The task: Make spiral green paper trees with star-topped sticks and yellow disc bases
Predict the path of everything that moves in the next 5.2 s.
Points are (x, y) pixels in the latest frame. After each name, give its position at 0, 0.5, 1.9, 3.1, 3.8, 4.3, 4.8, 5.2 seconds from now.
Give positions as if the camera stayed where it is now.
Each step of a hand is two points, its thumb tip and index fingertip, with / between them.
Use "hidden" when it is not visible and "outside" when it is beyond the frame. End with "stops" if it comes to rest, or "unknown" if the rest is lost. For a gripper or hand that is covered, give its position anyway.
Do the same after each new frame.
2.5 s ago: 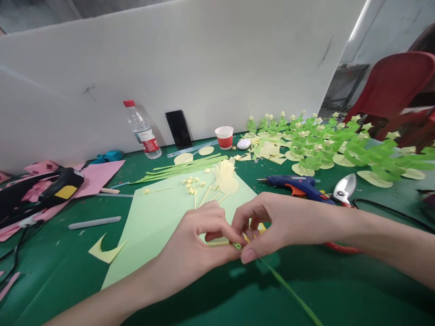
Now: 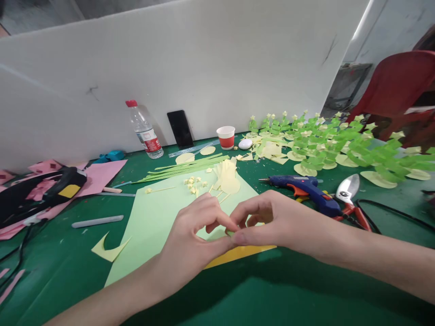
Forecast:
green paper spiral strip: (233, 233) (236, 239) (246, 243) (234, 239) (233, 241) (238, 242) (232, 238) (238, 237)
left hand: (249, 230)/(236, 243) (249, 245)/(246, 248) (250, 244)/(263, 259) (249, 240)/(232, 248) (250, 239)/(230, 254) (245, 244)/(241, 252) (246, 239)/(229, 247) (247, 243)/(241, 244)
right hand: (226, 244)/(232, 248) (253, 276)/(240, 254) (242, 256)/(248, 255) (231, 246)/(236, 248) (231, 255)/(233, 251) (250, 261)/(239, 249) (227, 254)/(234, 250) (230, 247)/(235, 249)

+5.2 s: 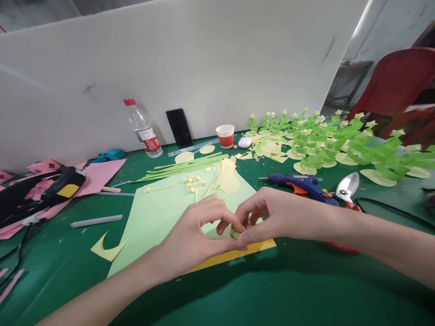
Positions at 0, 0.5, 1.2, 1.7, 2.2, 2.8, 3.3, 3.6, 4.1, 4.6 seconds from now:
green paper spiral strip: (238, 235) (240, 233) (243, 224) (198, 222) (183, 197) (200, 187) (224, 201) (224, 201) (226, 197) (231, 206)
left hand: (247, 242)/(240, 243) (242, 241)/(249, 239) (240, 233)/(240, 240) (199, 221)/(195, 225) (188, 189)/(182, 202) (202, 188)/(202, 180) (231, 207)/(227, 193) (230, 207)/(224, 192) (226, 200)/(224, 189) (234, 212)/(226, 198)
right hand: (230, 246)/(235, 248) (237, 243)/(242, 245) (258, 225)/(238, 199) (239, 227)/(245, 231) (237, 243)/(237, 246) (229, 208)/(228, 211) (229, 203)/(224, 206) (235, 205)/(224, 211) (240, 205)/(233, 199) (233, 214)/(230, 209)

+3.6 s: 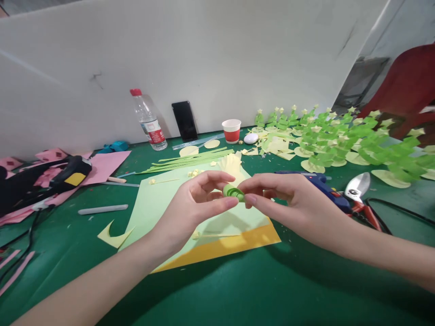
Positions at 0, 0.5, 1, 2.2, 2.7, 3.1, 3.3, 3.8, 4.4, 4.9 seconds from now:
green paper spiral strip: (233, 193) (236, 189) (241, 198) (249, 191) (255, 171) (260, 159) (260, 176) (287, 256) (243, 217) (247, 211)
left hand: (239, 199)/(233, 184) (236, 191)/(234, 181) (243, 204)/(235, 190) (233, 195)/(236, 189) (230, 187)/(230, 183) (218, 174)/(218, 169) (213, 173)/(218, 171) (231, 180)/(250, 214) (235, 216)/(241, 235) (235, 214)/(241, 235)
right hand: (245, 197)/(233, 203) (250, 197)/(243, 191) (243, 206)/(240, 201) (240, 195)/(234, 196) (271, 156)/(271, 158) (296, 136)/(295, 137) (294, 174)/(276, 167) (266, 223)/(268, 234) (263, 199)/(252, 205) (275, 170)/(271, 176)

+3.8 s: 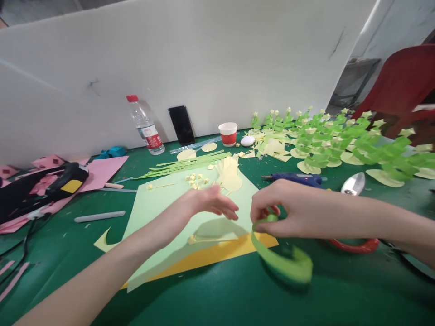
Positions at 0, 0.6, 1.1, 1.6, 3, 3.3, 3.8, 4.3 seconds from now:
green paper spiral strip: (282, 261) (239, 222) (243, 216) (246, 204) (237, 199) (236, 207) (228, 218) (229, 237)
left hand: (225, 185)/(245, 219) (231, 221)/(237, 240) (231, 219)/(237, 240) (230, 218)/(236, 240) (226, 190)/(236, 188) (232, 196)/(240, 198) (226, 199)/(239, 193) (245, 216)/(240, 220)
right hand: (261, 227)/(264, 238) (258, 203)/(248, 208) (270, 174)/(265, 180) (288, 147)/(286, 153) (241, 196)/(246, 200) (241, 201)/(245, 205) (241, 197)/(241, 208) (245, 207)/(237, 216)

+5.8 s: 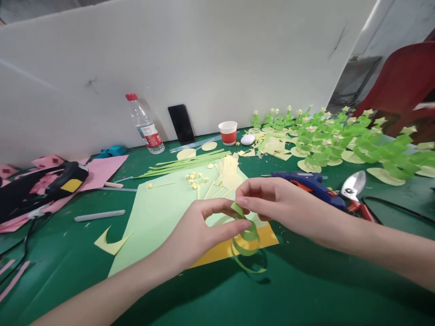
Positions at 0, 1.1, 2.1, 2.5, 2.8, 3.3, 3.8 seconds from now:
green paper spiral strip: (246, 237) (232, 234) (246, 214) (239, 220) (240, 218) (245, 210) (262, 185)
left hand: (250, 220)/(249, 226) (248, 217)/(257, 244) (241, 231)/(263, 234) (237, 224)/(260, 234) (240, 222)/(262, 228) (242, 222)/(255, 233) (244, 229)/(246, 236)
right hand: (232, 204)/(237, 214) (241, 202)/(238, 206) (266, 155)/(285, 150) (269, 137)/(275, 150) (247, 199)/(269, 216) (243, 190)/(270, 191) (277, 129)/(302, 132)

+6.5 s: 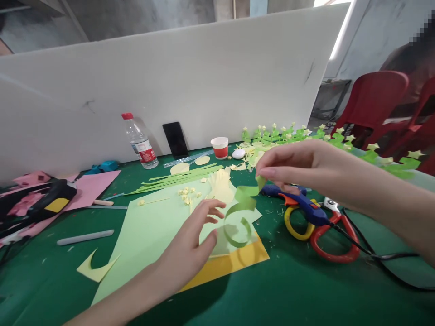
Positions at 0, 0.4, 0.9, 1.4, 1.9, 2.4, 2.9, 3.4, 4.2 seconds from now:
green paper spiral strip: (242, 210) (237, 223) (233, 238) (225, 257) outside (257, 270) (239, 265) (240, 264) (244, 275)
yellow star-topped stick: (216, 255) (216, 255) (216, 255) (207, 257) (199, 258) (244, 218) (238, 215) (238, 219) (244, 226)
left hand: (217, 226)/(227, 210) (235, 233)/(236, 206) (222, 215)/(232, 209) (242, 250)/(244, 256) outside (271, 276)/(276, 271) (251, 252)/(260, 251) (250, 257)/(260, 253) (253, 270)/(265, 266)
right hand: (254, 178)/(260, 188) (243, 195)/(249, 209) (230, 214)/(232, 223) (208, 209)/(207, 216) (207, 250)/(204, 259) (239, 233)/(245, 229) (235, 231)/(240, 237) (234, 223)/(237, 226) (237, 229)/(241, 231)

